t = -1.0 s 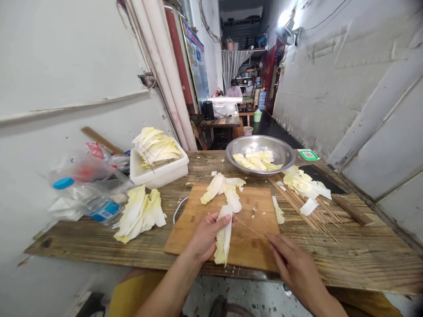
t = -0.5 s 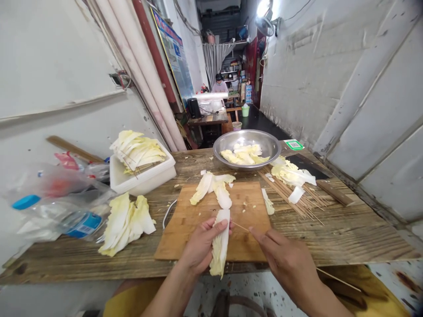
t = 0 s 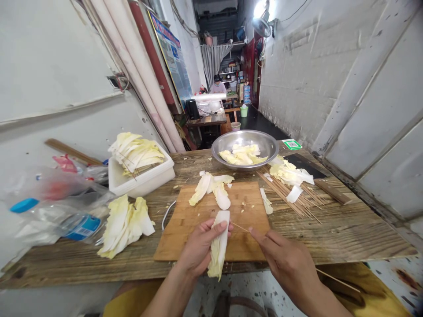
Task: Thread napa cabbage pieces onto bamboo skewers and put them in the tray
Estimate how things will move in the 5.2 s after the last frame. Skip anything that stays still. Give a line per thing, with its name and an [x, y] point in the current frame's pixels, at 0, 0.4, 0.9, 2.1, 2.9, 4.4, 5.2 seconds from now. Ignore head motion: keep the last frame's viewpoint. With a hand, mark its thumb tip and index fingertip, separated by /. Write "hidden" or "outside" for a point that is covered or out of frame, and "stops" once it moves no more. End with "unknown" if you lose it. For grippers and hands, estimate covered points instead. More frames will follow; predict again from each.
bamboo skewer: [291, 255] [291, 256] [293, 257] [296, 261] [296, 262] [265, 226] [250, 244]
long napa cabbage leaf: [219, 244] [219, 244] [220, 246] [224, 249] [228, 254] [265, 242] [274, 257]
curved napa cabbage leaf: [200, 188] [200, 188] [200, 188] [200, 188] [200, 188] [203, 179] [209, 228]
left hand: [229, 223]/[229, 224] [230, 222]/[229, 226] [231, 224]/[230, 229] [237, 230]/[237, 236] [238, 233]/[240, 239] [208, 186]/[204, 180] [207, 220]/[210, 216]
right hand: [265, 242]/[250, 230] [266, 243]/[251, 231] [269, 245]/[253, 232] [271, 246]/[255, 237] [273, 250]/[257, 241] [285, 249]/[277, 243] [297, 278]/[281, 253]

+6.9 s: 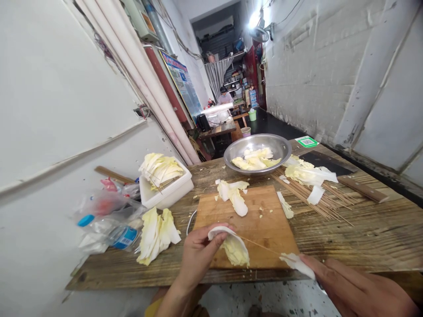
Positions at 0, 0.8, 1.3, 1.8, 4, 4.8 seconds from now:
bamboo skewer: hidden hidden [276, 255] [282, 264] [275, 262] hidden
long napa cabbage leaf: hidden hidden [302, 262] [307, 267] [291, 261] [297, 231]
curved napa cabbage leaf: [231, 244] [236, 242] [237, 252] [242, 247] [253, 260] [286, 219]
left hand: [226, 233]/[230, 228] [231, 238]/[235, 232] [236, 241]/[240, 239] [240, 243]/[248, 240] [260, 248]/[255, 256] [217, 199]/[219, 194]

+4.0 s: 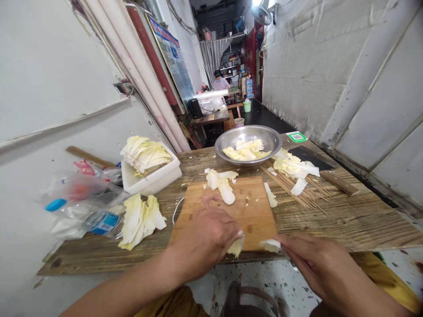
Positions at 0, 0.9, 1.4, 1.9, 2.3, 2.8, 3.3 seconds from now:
bamboo skewer: [256, 246] hidden hidden hidden [257, 231] [246, 234] hidden
long napa cabbage leaf: [271, 245] [279, 219] [287, 222] [286, 226] [266, 235] [266, 248] [285, 226]
curved napa cabbage leaf: [236, 244] [270, 207] [278, 210] [277, 214] [254, 227] [254, 240] [274, 214]
broad napa cabbage piece: [212, 179] [212, 179] [211, 176] [205, 191] [214, 210] [216, 215] [202, 215]
left hand: [244, 233]/[239, 241] [205, 187]/[207, 183] [208, 185]/[218, 177] [204, 189]/[209, 185] [207, 207]/[207, 204] [202, 221]/[213, 212] [198, 203]/[195, 192]
right hand: [286, 247]/[267, 245] [302, 229]/[295, 218] [308, 236]/[303, 224] [308, 239]/[300, 226] [288, 247]/[274, 231] [294, 264]/[271, 247] [307, 238]/[300, 227]

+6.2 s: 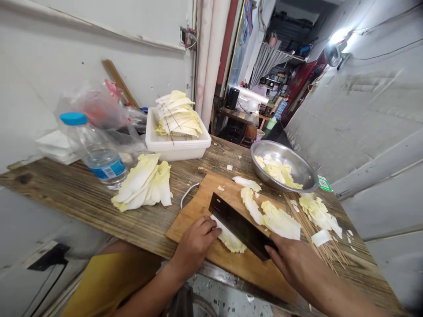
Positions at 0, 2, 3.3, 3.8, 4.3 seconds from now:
broad napa cabbage piece: [230, 239] [234, 230] [216, 241] [198, 238] hidden
cleaver with wooden handle: [243, 228] [331, 266] [226, 231] [363, 270] [363, 240]
left hand: [216, 235]/[224, 231] [234, 248]/[237, 239] [206, 255]/[216, 246] [193, 247]/[204, 239] [213, 218]/[223, 204]
right hand: [268, 247]/[270, 253] [329, 309]/[322, 296] [241, 244]/[239, 249] [378, 309]/[374, 299] [359, 257]/[367, 255]

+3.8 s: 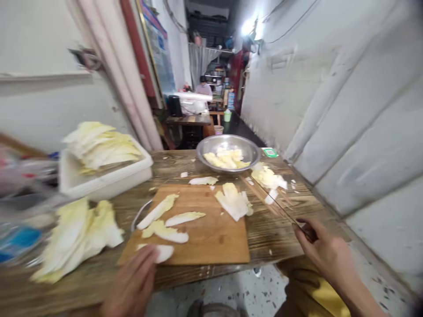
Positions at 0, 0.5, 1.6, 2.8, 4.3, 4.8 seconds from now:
long napa cabbage leaf: [238, 201] [238, 201] [238, 201] [266, 246] [245, 274] [249, 276]
curved napa cabbage leaf: [228, 204] [228, 204] [228, 204] [257, 235] [230, 273] [233, 275]
broad napa cabbage piece: [157, 253] hidden [138, 237] [176, 206] [201, 260] [203, 258]
cleaver with wooden handle: [281, 207] [298, 183] [292, 182] stops
left hand: [156, 263]/[163, 251] [157, 229]/[164, 212] [144, 244]/[140, 238] [176, 209]/[186, 198] [198, 239]/[200, 239] [199, 244]/[202, 238]
right hand: [299, 227]/[301, 221] [303, 196]/[308, 192] [231, 219]/[240, 225] [286, 248]/[282, 239] [257, 270]/[241, 258] [259, 273]/[242, 264]

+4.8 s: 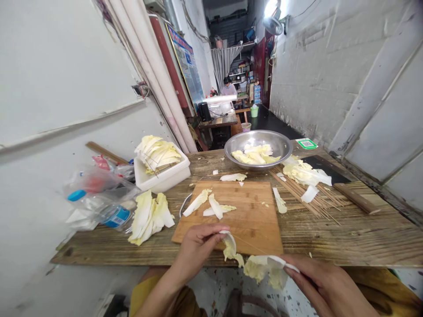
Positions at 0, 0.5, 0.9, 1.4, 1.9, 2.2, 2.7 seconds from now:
bamboo skewer: [259, 251] [258, 257] [260, 260] [267, 263] [274, 266] [273, 269] [271, 275]
long napa cabbage leaf: [278, 272] [284, 274] [288, 273] [298, 272] [309, 270] [307, 274] [297, 276]
curved napa cabbage leaf: [259, 266] [268, 269] [275, 266] [280, 268] [286, 269] [284, 273] [275, 275]
broad napa cabbage piece: [231, 247] [239, 245] [241, 234] [241, 233] [240, 235] [238, 239] [245, 253]
left hand: [226, 234]/[230, 229] [229, 239]/[238, 235] [225, 239]/[235, 237] [219, 251]/[234, 240] [225, 261]/[237, 248] [223, 265]/[238, 251] [234, 289]/[252, 271]
right hand: [290, 271]/[270, 259] [296, 278]/[274, 261] [315, 291]/[288, 267] unknown

